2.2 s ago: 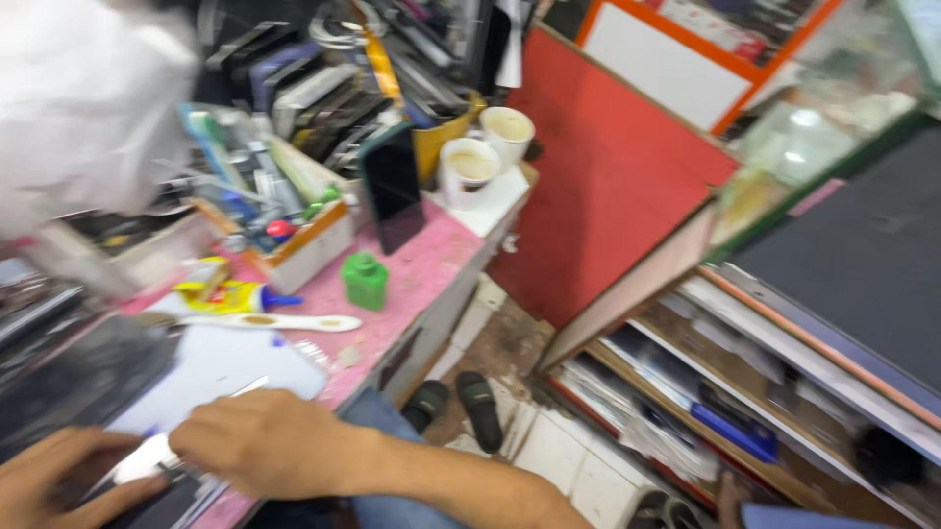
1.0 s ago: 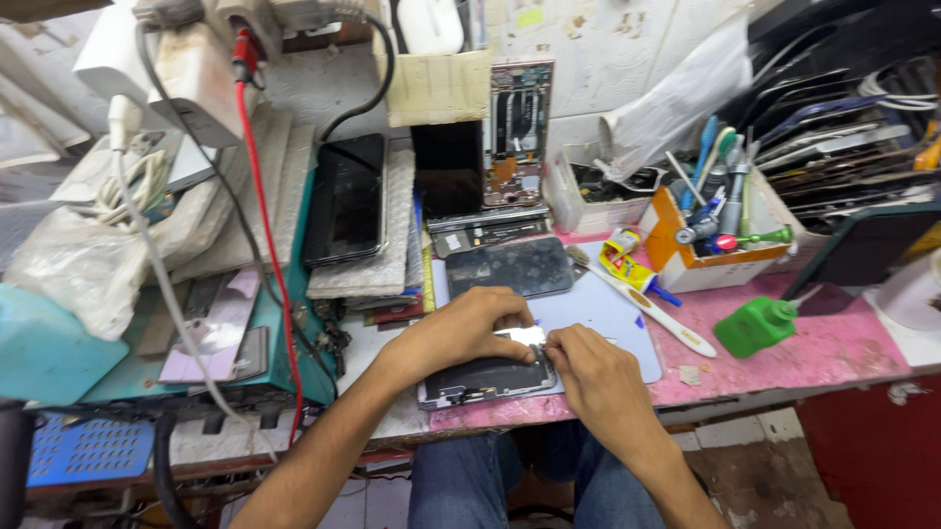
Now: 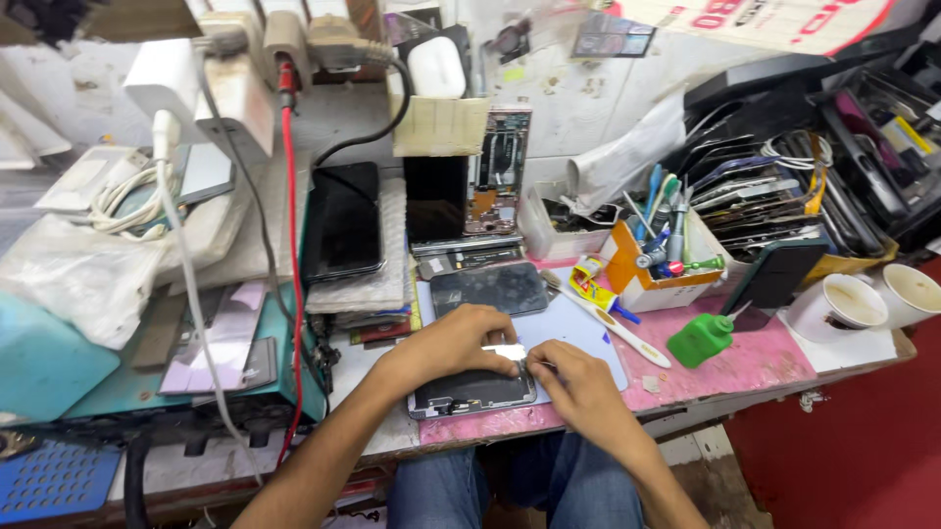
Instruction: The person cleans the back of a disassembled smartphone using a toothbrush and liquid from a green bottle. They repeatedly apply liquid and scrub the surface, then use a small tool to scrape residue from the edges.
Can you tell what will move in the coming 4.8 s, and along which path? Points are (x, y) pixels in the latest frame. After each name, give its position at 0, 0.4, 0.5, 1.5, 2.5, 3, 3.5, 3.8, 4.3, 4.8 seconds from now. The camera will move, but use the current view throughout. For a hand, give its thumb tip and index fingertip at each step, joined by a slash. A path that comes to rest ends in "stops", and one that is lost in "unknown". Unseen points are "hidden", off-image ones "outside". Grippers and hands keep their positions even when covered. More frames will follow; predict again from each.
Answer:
smartphone screen assembly: (470, 388) (469, 382) (466, 378) (460, 360) (462, 360) stops
white toothbrush: (606, 320) (606, 320) (606, 320) (606, 320) (606, 320) (595, 286) (613, 313) stops
small green bottle: (700, 341) (700, 341) (700, 341) (700, 341) (700, 341) (700, 341) (700, 341) (680, 299) (643, 287) (641, 283)
silver razor blade: (526, 363) (556, 329) stops
left hand: (514, 373)/(506, 341) (512, 371)/(505, 335) (509, 365)/(501, 331) (501, 345)/(493, 312) (502, 339)/(498, 307) (509, 337)/(508, 305) (498, 340)/(492, 308) (499, 338)/(493, 307) (506, 338)/(501, 305) (507, 338)/(500, 306)
right hand: (536, 368)/(536, 364) (580, 339)/(580, 330) (586, 332)/(584, 322) (576, 327)/(582, 297) (664, 331)/(678, 315) (617, 322)/(622, 305) (672, 329)/(732, 308) (668, 311)/(702, 291) (640, 305)/(631, 265) (638, 302)/(629, 262)

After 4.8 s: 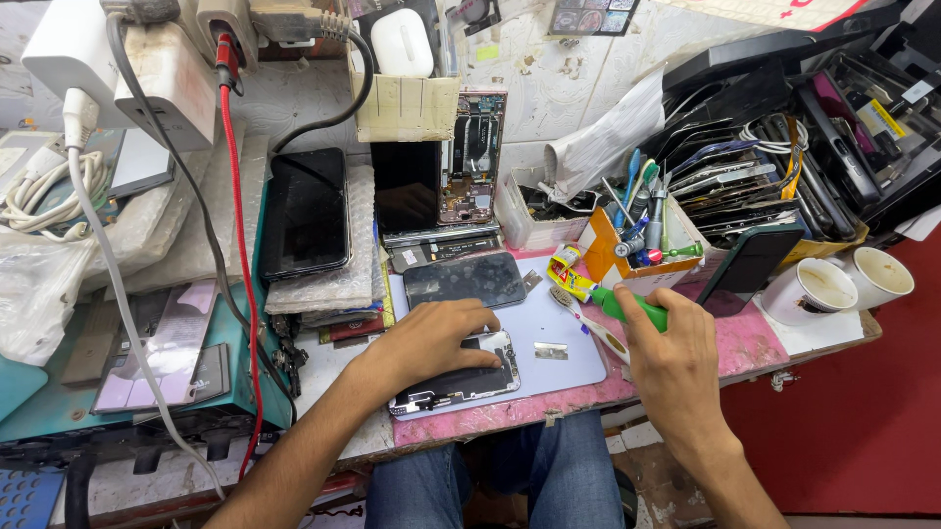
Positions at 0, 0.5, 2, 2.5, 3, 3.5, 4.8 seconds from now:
white toothbrush: (606, 336) (606, 336) (601, 330) (600, 377) (588, 362) (594, 358) (596, 366)
small green bottle: (635, 310) (633, 311) (676, 318) stops
right hand: (632, 330)/(622, 288) (631, 331)/(620, 290) (607, 346)/(607, 319) (601, 386)/(585, 356) (592, 381)/(557, 357) (596, 377)/(560, 351) (594, 386)/(562, 358)

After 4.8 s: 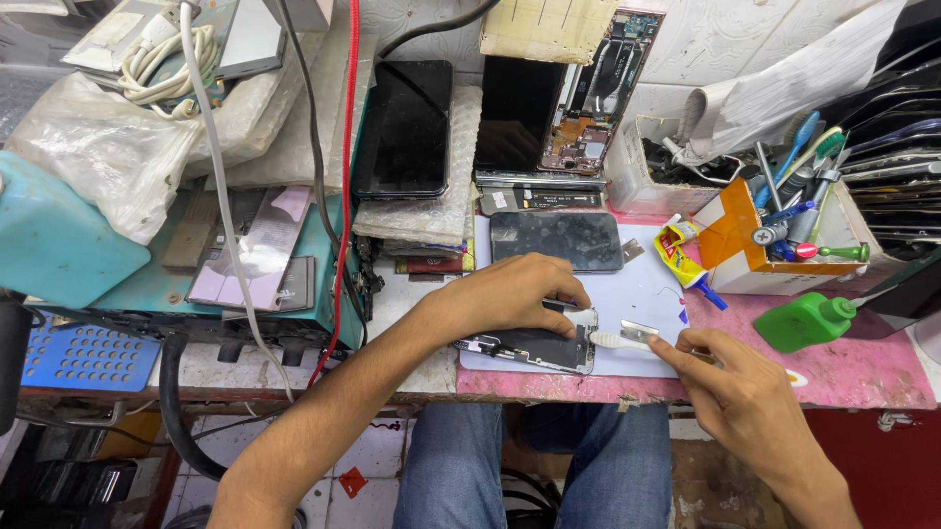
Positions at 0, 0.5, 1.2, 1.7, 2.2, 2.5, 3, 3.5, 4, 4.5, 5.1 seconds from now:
smartphone screen assembly: (529, 345) (529, 346) (523, 344) (587, 292) (587, 305) (583, 311) (587, 318) (589, 297) (579, 275) (593, 361) (593, 354)
white toothbrush: (694, 357) (687, 362) (758, 339) (723, 348) (657, 321) (645, 328) (652, 333) (675, 334) (663, 275) (670, 355) (667, 364)
left hand: (574, 339)/(583, 307) (574, 337)/(583, 305) (576, 333)/(588, 296) (588, 254)/(584, 234) (590, 266)/(603, 229) (590, 273)/(601, 237) (594, 279)/(605, 244) (585, 261)/(593, 233) (570, 256)/(558, 239) (599, 319)/(579, 310) (599, 320)/(570, 308)
right hand: (685, 378)/(656, 341) (685, 385)/(649, 346) (750, 342)/(755, 308) (715, 361)/(746, 320) (640, 329)/(646, 278) (633, 335)/(634, 285) (641, 338)/(638, 290) (660, 347)/(667, 300) (628, 275)/(627, 264) (649, 346)/(634, 344) (649, 368)/(664, 324)

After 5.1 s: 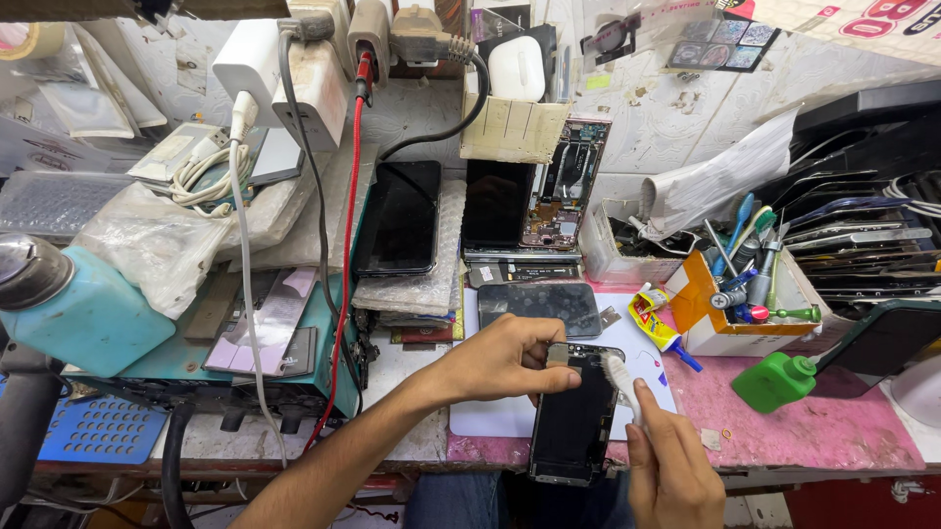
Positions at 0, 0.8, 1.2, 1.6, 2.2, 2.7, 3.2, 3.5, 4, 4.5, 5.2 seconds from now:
smartphone screen assembly: (573, 416) (570, 415) (563, 389) (562, 388) (561, 392) (562, 397) stops
white toothbrush: (647, 426) (642, 424) (680, 428) (615, 396) (615, 396) (647, 415) (633, 407) (631, 418) (639, 418) (656, 419) (634, 421)
left hand: (575, 383)/(552, 373) (571, 382)/(550, 370) (558, 351)/(546, 350) (560, 346)/(548, 344) (561, 353)/(542, 350) (562, 357)/(534, 354) (564, 363)/(538, 359) (565, 367)/(538, 359) (564, 369)/(538, 362) (564, 365)/(544, 361) (565, 368)/(546, 361)
right hand: (631, 430)/(640, 387) (621, 415)/(622, 374) (657, 418)/(660, 379) (596, 387)/(601, 349) (594, 386)/(596, 346) (630, 407)/(620, 365) (606, 392)/(607, 353) (603, 401)/(599, 358) (609, 399)/(604, 356) (626, 408)/(636, 372) (612, 414)/(609, 375)

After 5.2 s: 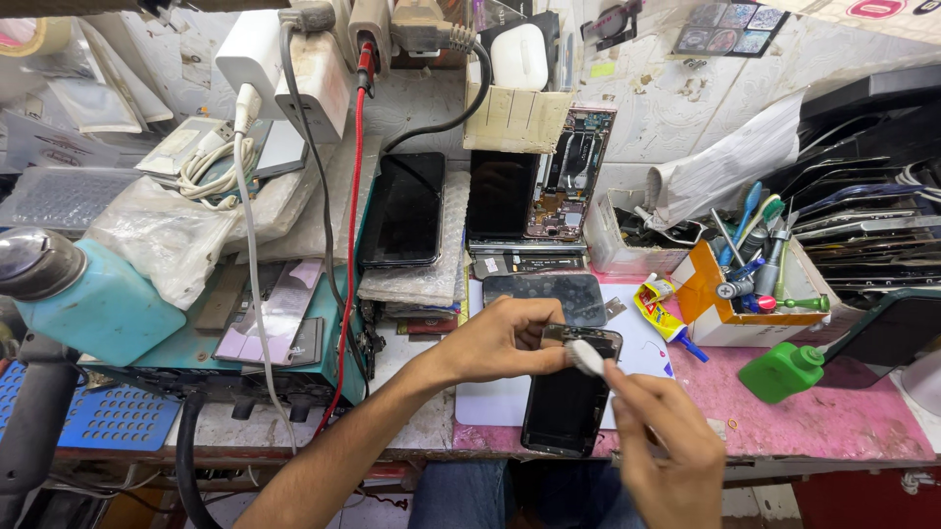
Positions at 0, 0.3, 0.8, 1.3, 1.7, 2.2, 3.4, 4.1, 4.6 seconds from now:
smartphone screen assembly: (570, 394) (560, 370) (564, 361) (541, 389) (543, 392) (533, 379) stops
white toothbrush: (641, 411) (665, 426) (693, 450) (694, 447) (705, 438) (701, 424) (682, 406) (688, 427) (769, 408)
left hand: (572, 358)/(553, 351) (571, 334)/(575, 325) (573, 383)/(610, 351) (571, 453)/(590, 388) (563, 459)/(597, 370) (566, 431)/(575, 351) (568, 436)/(569, 355) (568, 435)/(571, 358) (571, 425)/(572, 353)
right hand: (618, 405)/(615, 365) (656, 383)/(649, 355) (668, 404)/(679, 381) (689, 414)/(677, 388) (682, 405)/(673, 368) (649, 409)/(638, 377) (612, 398)/(598, 372) (604, 408)/(593, 380) (674, 401)/(668, 376)

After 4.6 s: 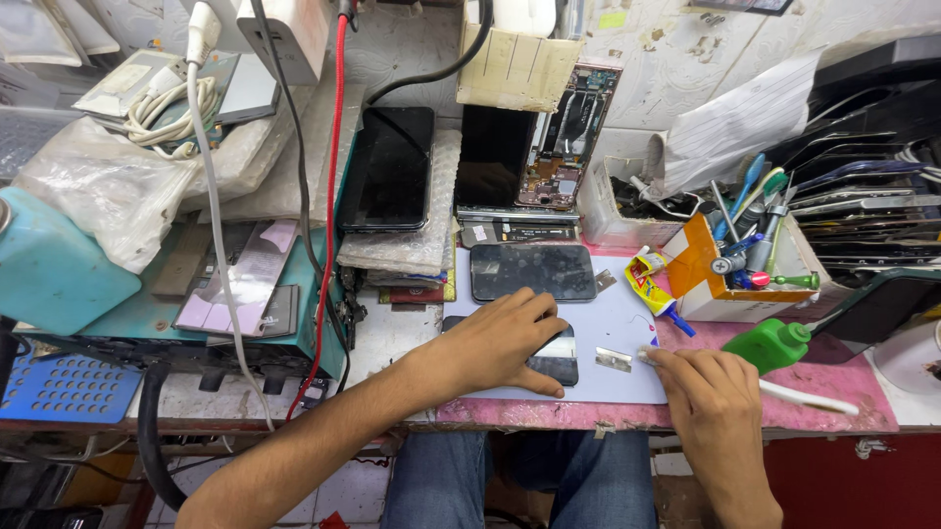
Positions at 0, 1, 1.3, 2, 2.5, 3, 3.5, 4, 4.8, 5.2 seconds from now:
white toothbrush: (757, 384) (724, 376) stops
small pink-tipped scraping tool: hidden hidden (634, 307) (609, 319) (594, 348) stops
right hand: (660, 376)/(656, 350) (633, 319)/(635, 307) (635, 314)/(638, 303) (609, 325)/(612, 312) (582, 344)/(583, 334) (583, 347)/(583, 338) (583, 351)/(581, 342) (582, 349)/(580, 342) (583, 343)/(584, 338) (579, 350)/(578, 343)

